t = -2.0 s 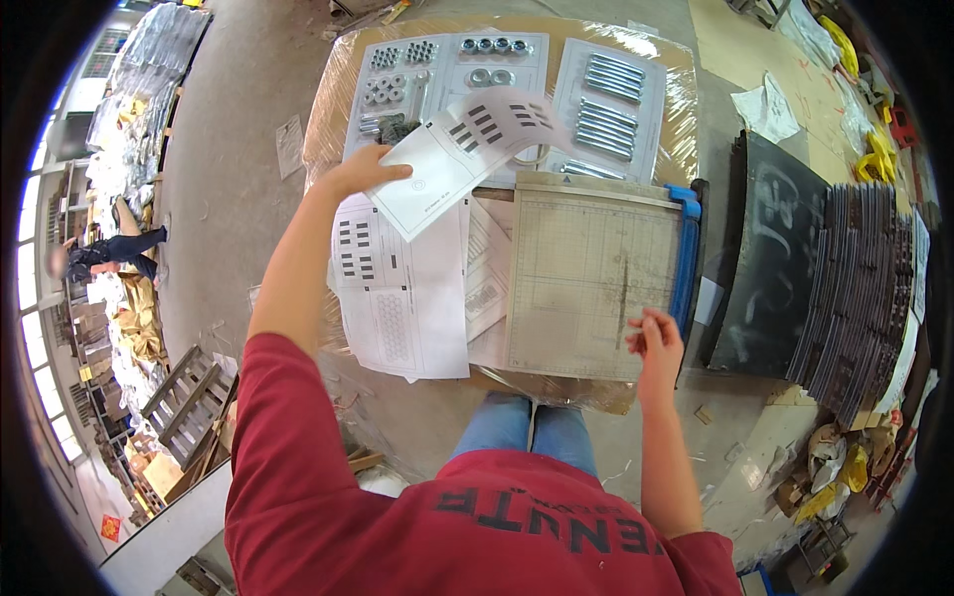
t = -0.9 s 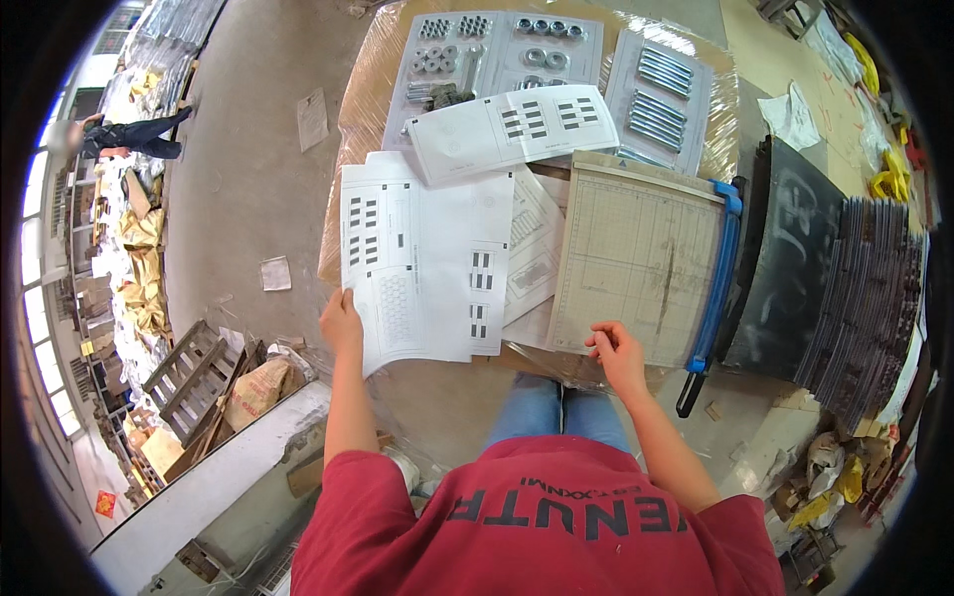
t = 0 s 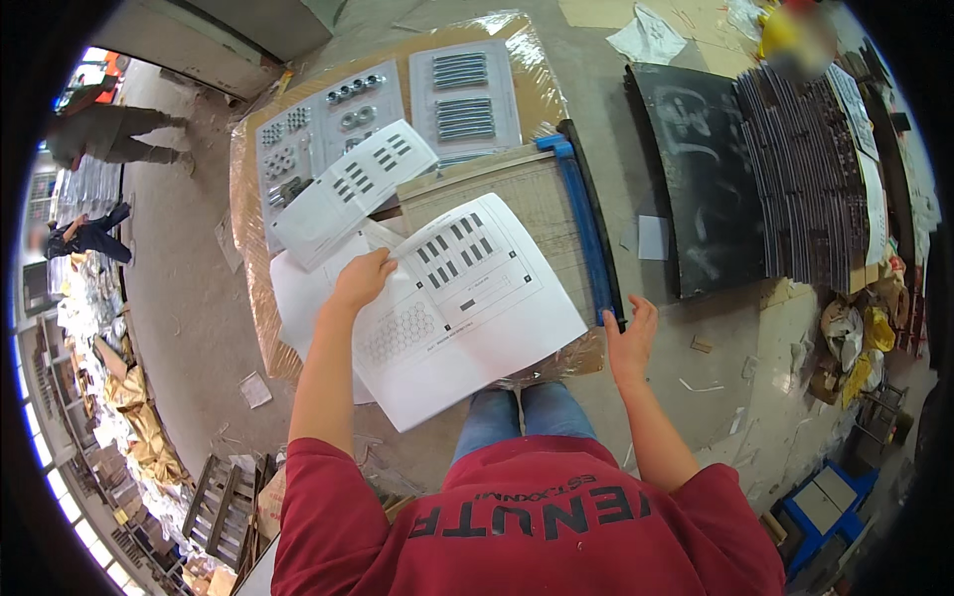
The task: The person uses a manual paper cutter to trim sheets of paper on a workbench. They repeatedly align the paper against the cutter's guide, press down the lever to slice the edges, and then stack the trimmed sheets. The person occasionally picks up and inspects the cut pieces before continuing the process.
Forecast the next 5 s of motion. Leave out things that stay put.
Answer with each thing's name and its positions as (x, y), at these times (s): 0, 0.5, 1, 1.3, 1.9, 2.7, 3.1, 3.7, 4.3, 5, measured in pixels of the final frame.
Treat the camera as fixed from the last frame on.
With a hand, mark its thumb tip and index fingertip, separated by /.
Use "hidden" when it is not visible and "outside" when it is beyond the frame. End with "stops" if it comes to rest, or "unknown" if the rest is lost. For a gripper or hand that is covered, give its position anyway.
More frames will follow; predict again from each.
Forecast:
printed sheet with hexagon diagram: (459, 307) (467, 284) (495, 254) (498, 249) (496, 253) (497, 258) (499, 256) (497, 257) hidden hidden
black paper cutter lever: (599, 238) (602, 237) (665, 222) (648, 239) (648, 239) (648, 239) (648, 239) (648, 239) (654, 215) (591, 232)
left hand: (393, 265)/(385, 261) (514, 294)/(514, 237) (556, 248)/(556, 205) (555, 236)/(556, 193) (559, 226)/(557, 186) (558, 225)/(570, 190) stops
right hand: (603, 316)/(625, 301) (593, 333)/(626, 321) (708, 250)/(676, 251) (639, 214)/(632, 214) (595, 213)/(593, 220) (597, 210)/(595, 216) (600, 225)/(598, 226) (599, 238)/(599, 239) (689, 275)/(678, 225) (599, 332)/(618, 294)

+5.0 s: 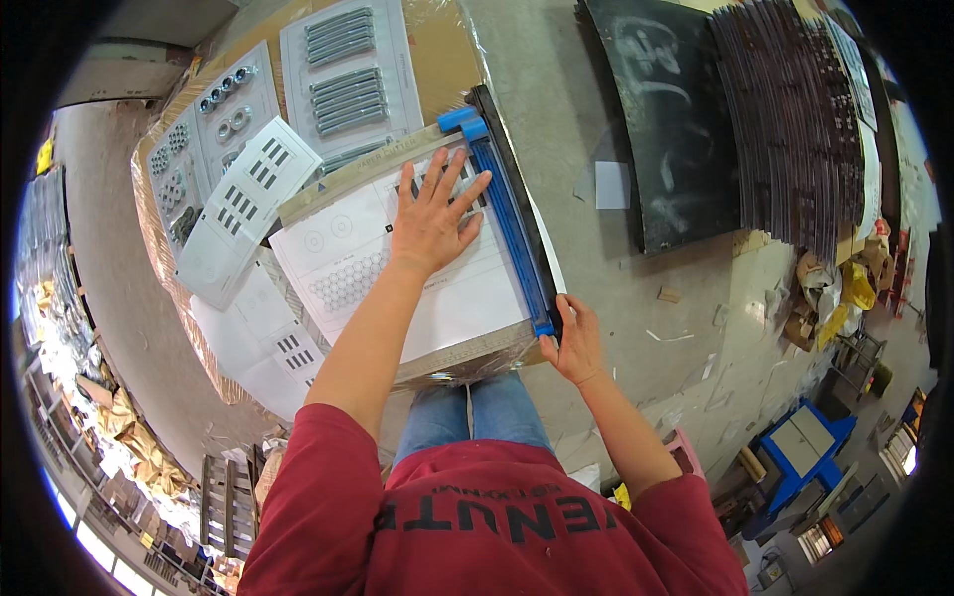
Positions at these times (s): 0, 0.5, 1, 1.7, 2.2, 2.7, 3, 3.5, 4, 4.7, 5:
printed sheet with hexagon diagram: hidden (405, 260) (299, 296) (395, 275) (414, 259) (411, 261) (411, 263) (410, 265) (409, 265) (410, 263) (400, 263)
black paper cutter lever: (525, 216) (526, 211) (529, 213) (538, 232) (583, 301) (582, 285) stops
right hand: (542, 335)/(560, 294) (545, 333)/(563, 296) (547, 326)/(564, 292) (546, 349)/(572, 322) (635, 344)/(611, 331) (543, 248)/(543, 243) (540, 252)/(539, 249) (538, 248)/(538, 246) (539, 249)/(540, 247) (555, 298)/(550, 294) (553, 297)/(550, 294)

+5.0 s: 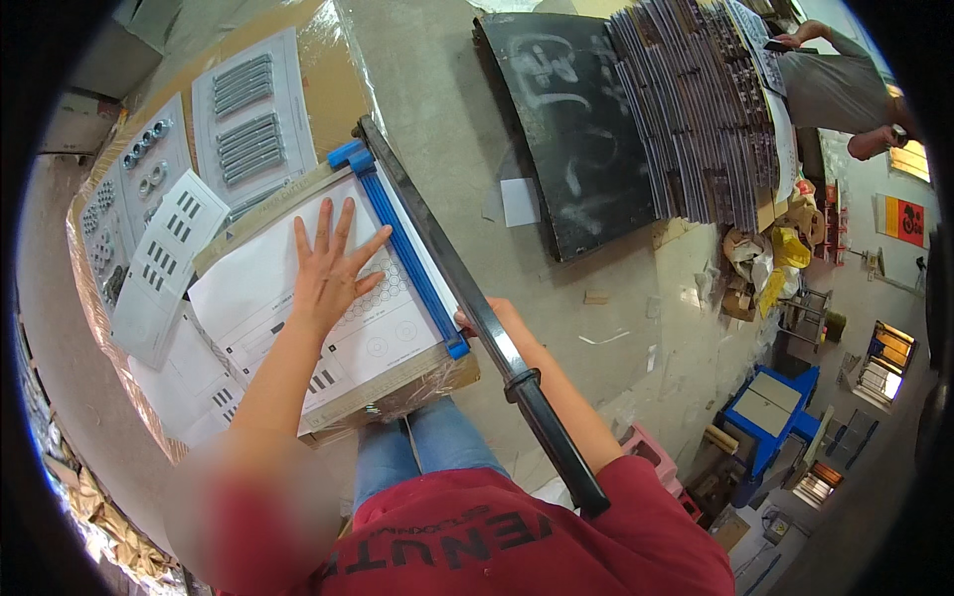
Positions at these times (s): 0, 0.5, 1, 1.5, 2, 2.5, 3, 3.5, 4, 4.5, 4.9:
printed sheet with hexagon diagram: (316, 298) (329, 300) (326, 293) (325, 297) (325, 282) (182, 411) (297, 338) (309, 320) (279, 301) (289, 292) (288, 294)
black paper cutter lever: (470, 298) (470, 298) (442, 257) (430, 248) (428, 226) (439, 232) stops
left hand: (387, 275)/(396, 225) (397, 271)/(398, 222) (394, 265)/(399, 227) (387, 268)/(394, 227) (256, 325)/(232, 317) (220, 488)/(193, 474) (367, 430)/(360, 412) (319, 354)/(316, 335) (316, 379)/(286, 350) (331, 344)/(314, 308) (330, 347)/(316, 309)
right hand: (471, 315)/(468, 313) (531, 264)/(512, 251) (502, 383)/(492, 334) (472, 355)/(471, 322) (458, 345)/(460, 308) (387, 361)/(409, 303) (427, 367)/(412, 366) (423, 337)/(423, 328) (358, 242)/(374, 224) (348, 236)/(373, 209) (347, 239)/(374, 211)

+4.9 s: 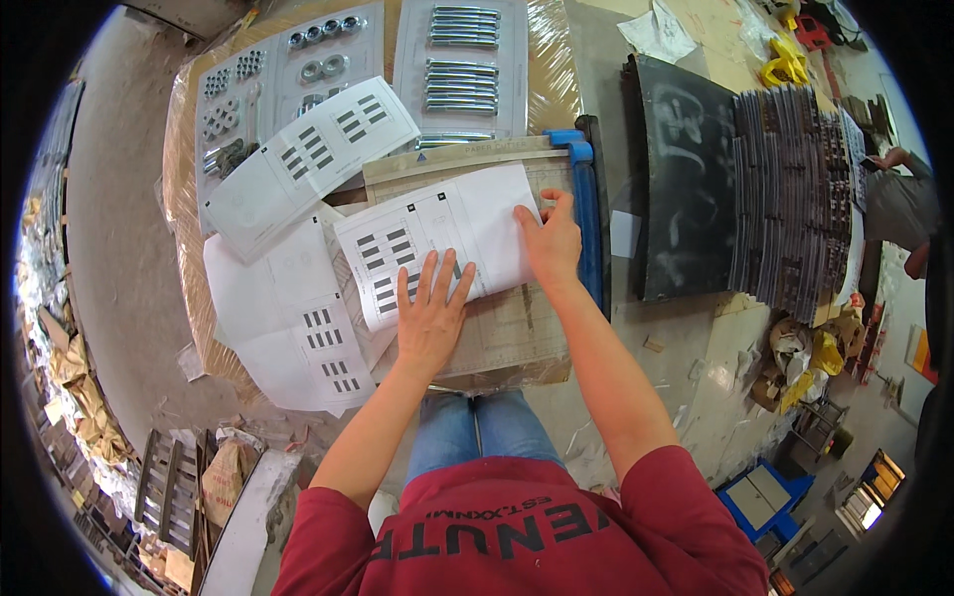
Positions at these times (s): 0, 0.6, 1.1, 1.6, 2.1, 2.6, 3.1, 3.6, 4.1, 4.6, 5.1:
printed sheet with hexagon diagram: (440, 241) (441, 242) (444, 243) (445, 242) (442, 243) (447, 240) (444, 234) (547, 311) (853, 446) outside outside
left hand: (461, 307)/(472, 266) (464, 308)/(472, 265) (469, 308)/(474, 264) (469, 309)/(475, 264) (476, 309)/(474, 264) (477, 309)/(471, 262) (468, 300)/(464, 258) (394, 365)/(358, 320) (668, 479)/(706, 496) outside/(516, 595) outside
right hand: (520, 212)/(549, 197) (523, 210)/(551, 197) (525, 209)/(552, 198) (524, 210)/(553, 199) (524, 209)/(550, 199) (504, 324)/(493, 295) (531, 268)/(543, 266) (568, 322)/(557, 310) outside/(668, 579) unknown

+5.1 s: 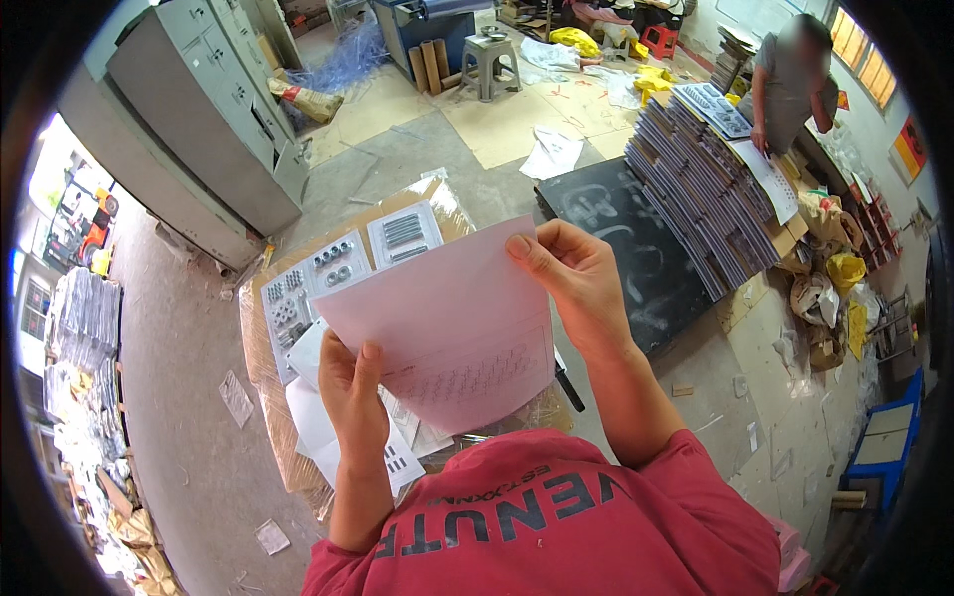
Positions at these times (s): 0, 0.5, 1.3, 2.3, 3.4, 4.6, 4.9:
printed sheet with hexagon diagram: (447, 328) (449, 318) (469, 271) (456, 307) (457, 319) (451, 376) (451, 375)
black paper cutter lever: (560, 375) (560, 375) (560, 375) (560, 375) (560, 375) (528, 314) (524, 283)
left hand: (360, 337)/(367, 318) (338, 282)/(361, 289) (399, 279)/(399, 267) (374, 277)/(388, 288) (393, 285)/(399, 298) (435, 343)/(430, 347) (438, 343)/(432, 347)
right hand: (518, 242)/(513, 255) (542, 234)/(537, 242) (582, 192)/(583, 214) (561, 223)/(561, 238) (534, 286)/(531, 299) (528, 357)/(542, 345) (528, 265)/(517, 280)

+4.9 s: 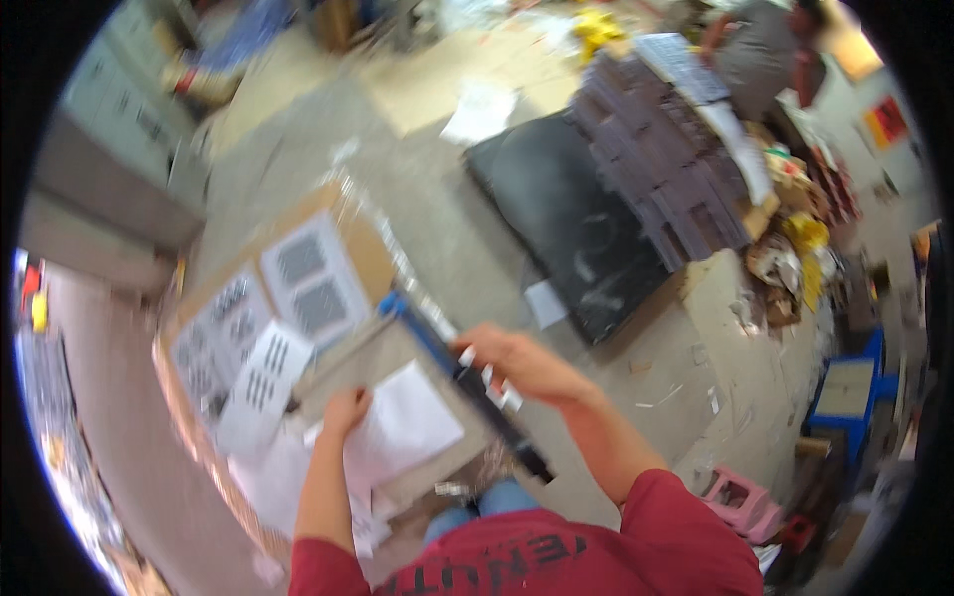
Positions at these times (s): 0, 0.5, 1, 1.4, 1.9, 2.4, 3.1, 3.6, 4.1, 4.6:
printed sheet with hexagon diagram: (395, 426) (395, 415) (406, 396) (412, 366) (418, 361) (421, 360) stops
black paper cutter lever: (471, 384) (463, 346) (463, 346) (463, 346) (463, 346) (463, 346) (463, 346) (463, 346) (470, 355) (471, 365)
left hand: (372, 394)/(367, 394) (386, 376)/(384, 379) (400, 347)/(397, 352) (422, 357)/(413, 336) (437, 356)/(421, 332) stops
right hand: (473, 352)/(459, 358) (449, 372)/(438, 353) (463, 333)/(470, 328) (458, 314)/(464, 316) (459, 302)/(466, 303) (464, 299)/(469, 301) (462, 299)/(469, 302) (464, 293)/(474, 291) (510, 400)/(486, 374) (512, 424)/(507, 400)

